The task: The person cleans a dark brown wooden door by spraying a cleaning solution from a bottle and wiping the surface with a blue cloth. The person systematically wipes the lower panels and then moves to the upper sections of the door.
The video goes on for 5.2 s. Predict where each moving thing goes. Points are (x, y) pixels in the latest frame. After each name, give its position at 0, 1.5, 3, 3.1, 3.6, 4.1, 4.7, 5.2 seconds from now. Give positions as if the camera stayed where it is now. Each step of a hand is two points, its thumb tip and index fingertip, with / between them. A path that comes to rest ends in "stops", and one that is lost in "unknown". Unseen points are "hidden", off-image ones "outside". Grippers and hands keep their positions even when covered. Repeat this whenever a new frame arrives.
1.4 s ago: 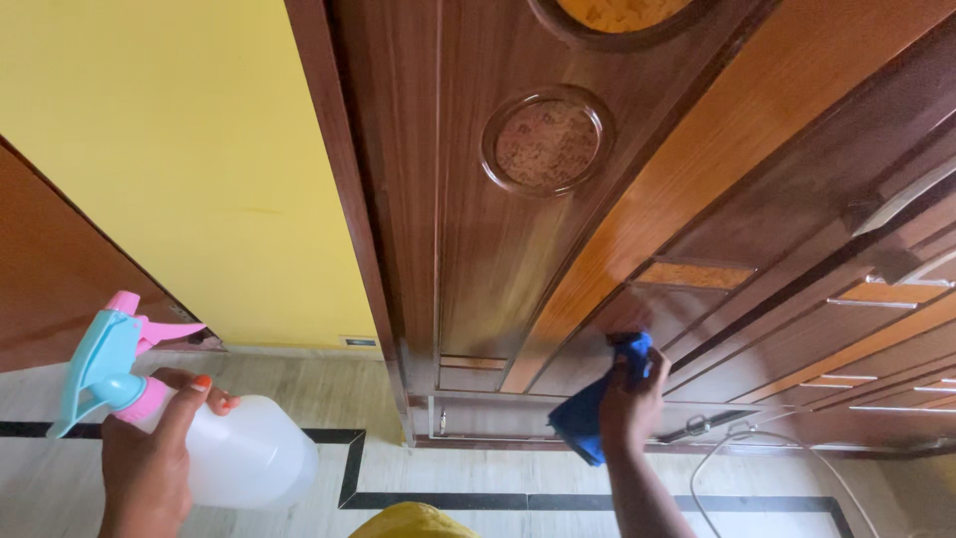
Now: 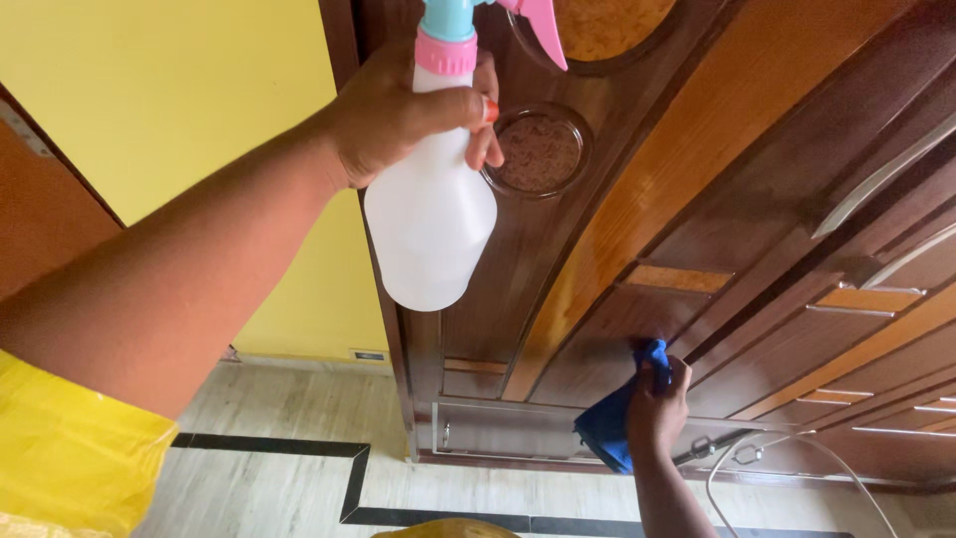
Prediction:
white spray bottle with blue and pink trigger: (436, 164) (406, 170) (434, 193) (433, 192) (433, 200) (433, 198) (434, 199) (433, 210)
blue cleaning cloth: (617, 411) (565, 380) (555, 401) (553, 403) (596, 382) (581, 390) (529, 412) (573, 388)
left hand: (487, 112)/(484, 117) (461, 128)/(455, 143) (491, 122)/(491, 132) (491, 126)/(490, 132) (495, 133)/(488, 140) (495, 130)/(487, 144) (496, 134)/(484, 139) (474, 136)/(470, 153)
right hand: (649, 361)/(668, 357) (603, 336)/(625, 333) (590, 349)/(606, 345) (584, 353)/(601, 347) (643, 349)/(658, 346) (621, 347)/(637, 343) (556, 357)/(568, 346) (608, 340)/(628, 337)

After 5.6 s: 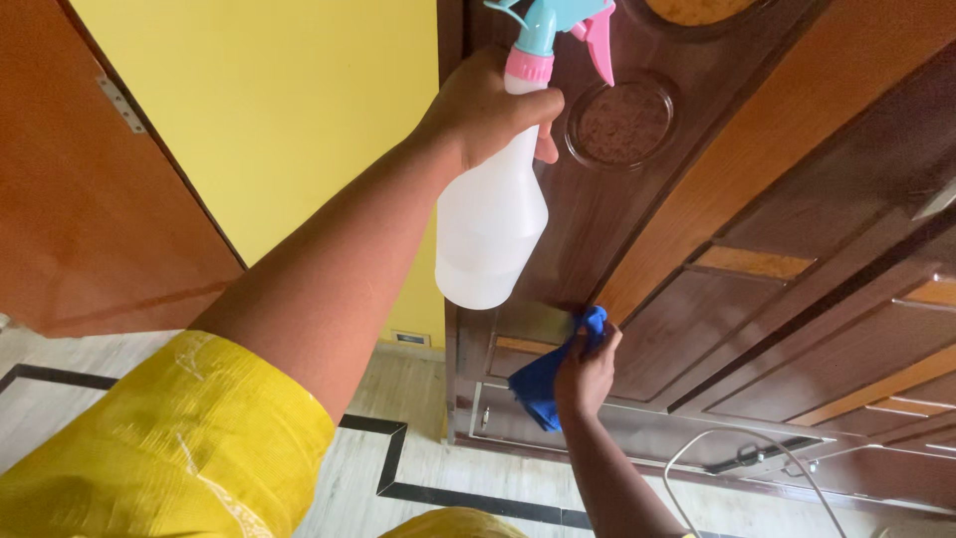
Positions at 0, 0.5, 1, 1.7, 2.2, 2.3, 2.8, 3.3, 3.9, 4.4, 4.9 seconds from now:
blue cleaning cloth: (550, 375) (589, 364) (570, 354) (547, 354) (538, 353) (535, 368) (517, 369) (506, 364) (484, 368) (464, 366) (506, 373)
left hand: (550, 108)/(540, 122) (543, 101)/(536, 119) (540, 101)/(533, 121) (541, 98)/(535, 116) (538, 98)/(529, 114) (536, 96)/(531, 116) (538, 108)/(530, 132) stops
right hand: (585, 327)/(606, 321) (607, 334)/(626, 320) (577, 331)/(587, 309) (543, 337)/(547, 312) (535, 331)/(539, 306) (529, 346)/(531, 321) (512, 344)/(513, 323) (499, 343)/(502, 321) (476, 348)/(477, 323) (456, 347)/(454, 322) (501, 350)/(502, 328)

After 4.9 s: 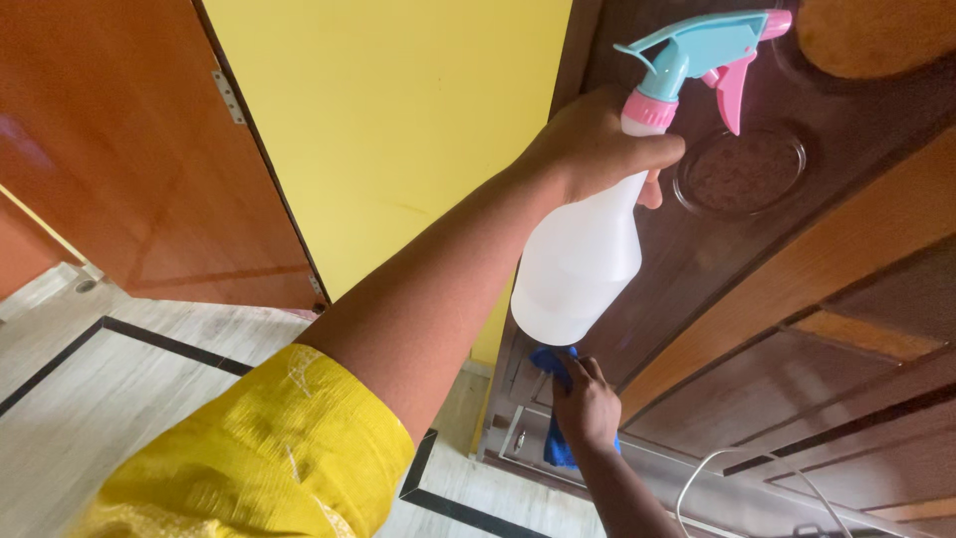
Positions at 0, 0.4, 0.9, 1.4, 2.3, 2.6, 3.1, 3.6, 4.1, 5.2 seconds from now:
white spray bottle with blue and pink trigger: (602, 211) (596, 213) (605, 212) (613, 214) (623, 215) (622, 215) (626, 216) (624, 222) stops
blue cleaning cloth: (559, 400) (511, 374) (558, 398) (557, 397) (577, 403) (639, 428) (623, 429) (648, 452) (707, 485) (695, 485)
left hand: (674, 153)/(656, 173) (667, 155)/(650, 177) (678, 155)/(658, 180) (689, 157)/(670, 182) (700, 157)/(680, 177) (697, 158)/(677, 180) (700, 160)/(682, 178) (694, 166)/(678, 181) (696, 170)/(683, 187) (691, 169)/(677, 176)
right hand: (557, 376)/(562, 353) (510, 349)/(518, 336) (555, 372)/(564, 353) (558, 366)/(571, 353) (579, 377)/(586, 357) (645, 400)/(648, 384) (627, 405)/(633, 382) (661, 427)/(674, 408) (738, 450)/(755, 447) (711, 452)/(728, 441)

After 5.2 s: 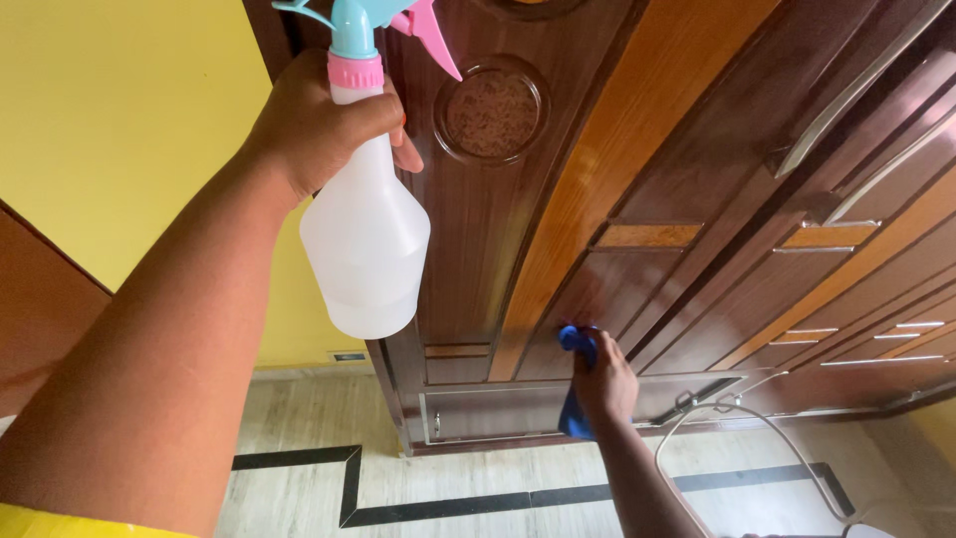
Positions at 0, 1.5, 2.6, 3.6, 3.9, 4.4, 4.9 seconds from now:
blue cleaning cloth: (577, 381) (619, 370) (595, 395) (575, 389) (622, 386) (607, 382) (556, 395)
right hand: (580, 348)/(590, 333) (635, 331)/(650, 325) (602, 358)/(616, 352) (586, 354)/(599, 345) (644, 345)/(657, 338) (636, 346)/(650, 343) (585, 352)/(595, 353)

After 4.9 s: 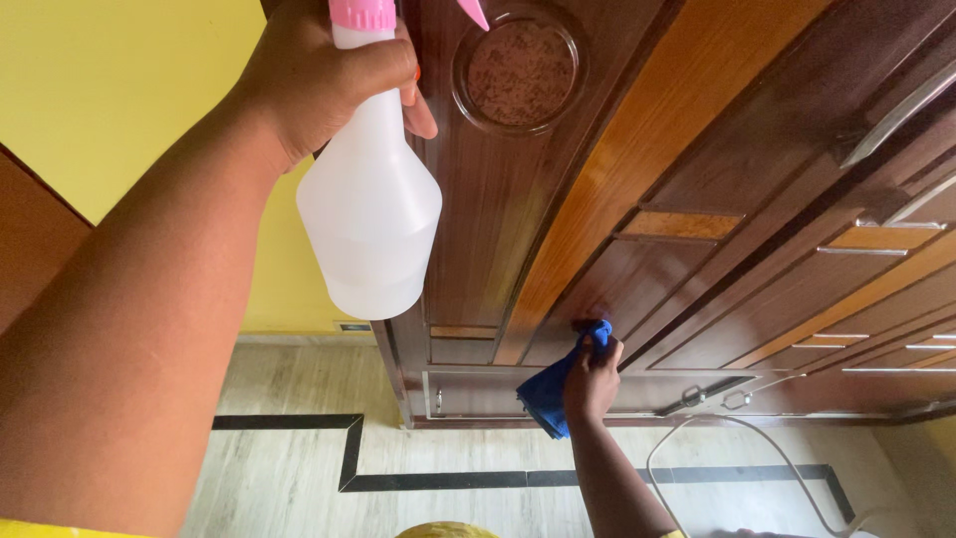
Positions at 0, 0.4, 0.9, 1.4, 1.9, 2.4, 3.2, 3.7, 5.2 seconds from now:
blue cleaning cloth: (557, 383) (571, 376) (568, 377) (528, 384) (536, 380) (557, 385) (533, 352) (525, 375) (512, 355)
left hand: (410, 67)/(404, 76) (402, 68)/(402, 83) (393, 65)/(396, 78) (389, 66)/(390, 81) (396, 69)/(401, 87) (392, 64)/(397, 83) stops
right hand: (590, 341)/(601, 343) (613, 337)/(628, 339) (602, 336)/(615, 338) (552, 336)/(564, 336) (570, 337)/(584, 340) (577, 338)/(588, 335) (542, 326)/(550, 309) (528, 351)/(538, 333) (505, 337)/(506, 313)

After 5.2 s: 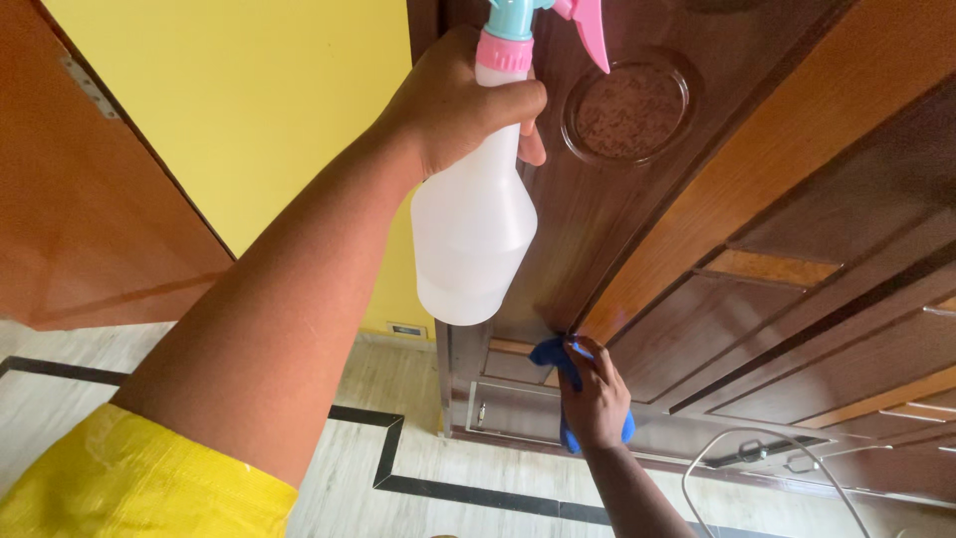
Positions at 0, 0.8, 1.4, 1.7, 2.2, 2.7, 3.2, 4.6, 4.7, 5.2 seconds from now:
blue cleaning cloth: (568, 387) (561, 379) (546, 387) (515, 377) (497, 368) (495, 376) (504, 369) (520, 386) (529, 387) (568, 397)
left hand: (535, 103)/(528, 115) (531, 95)/(527, 107) (532, 96)/(525, 112) (526, 92)/(522, 113) (530, 92)/(525, 108) (530, 90)/(527, 96) (535, 93)/(531, 106) (532, 91)/(531, 81) (531, 91)/(531, 79) (536, 90)/(536, 97)
right hand: (563, 368)/(568, 344) (555, 365)/(555, 339) (539, 367)/(539, 345) (503, 358)/(502, 335) (478, 359)/(471, 332) (473, 363)/(464, 341) (480, 360)/(469, 339) (500, 370)/(492, 347) (508, 369)/(501, 347) (554, 372)/(549, 350)

